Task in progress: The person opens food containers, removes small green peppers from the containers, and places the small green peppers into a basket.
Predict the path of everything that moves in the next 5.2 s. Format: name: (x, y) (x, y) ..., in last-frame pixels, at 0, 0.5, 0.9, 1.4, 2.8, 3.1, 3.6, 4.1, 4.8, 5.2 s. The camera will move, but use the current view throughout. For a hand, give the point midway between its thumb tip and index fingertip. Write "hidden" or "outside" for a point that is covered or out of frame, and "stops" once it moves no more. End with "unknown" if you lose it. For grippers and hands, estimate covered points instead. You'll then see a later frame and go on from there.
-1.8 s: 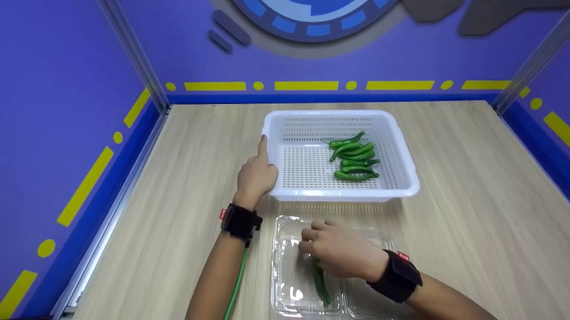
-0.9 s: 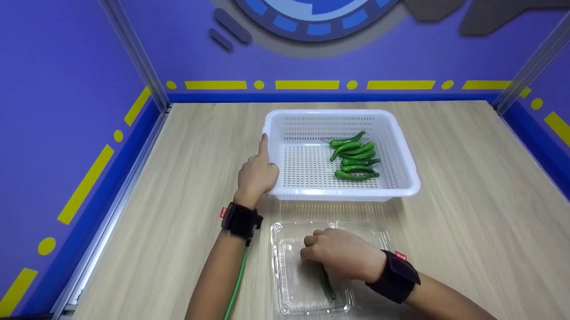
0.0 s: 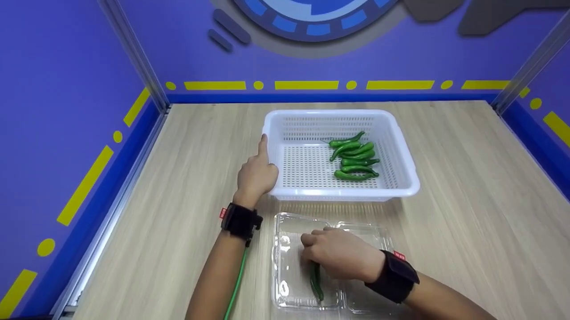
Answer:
small green pepper: (314, 274) (313, 276) (310, 274) (310, 267) (322, 227) (327, 218) (335, 204) (345, 186) (356, 175) (362, 168)
right hand: (320, 261) (317, 260) (317, 260) (317, 256) (334, 228) (341, 218) (350, 206) (359, 191) (372, 181) (377, 174)

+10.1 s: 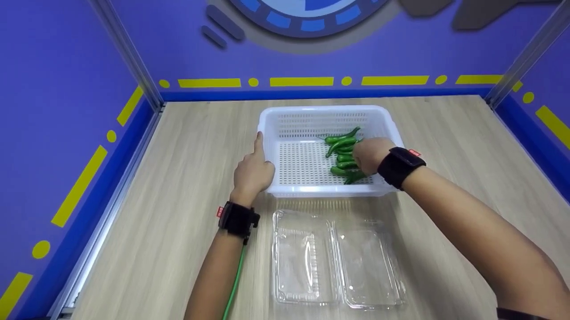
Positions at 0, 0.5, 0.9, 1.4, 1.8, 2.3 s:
right hand: (370, 168) (366, 167) (365, 169) (365, 171) (366, 175) (362, 160)

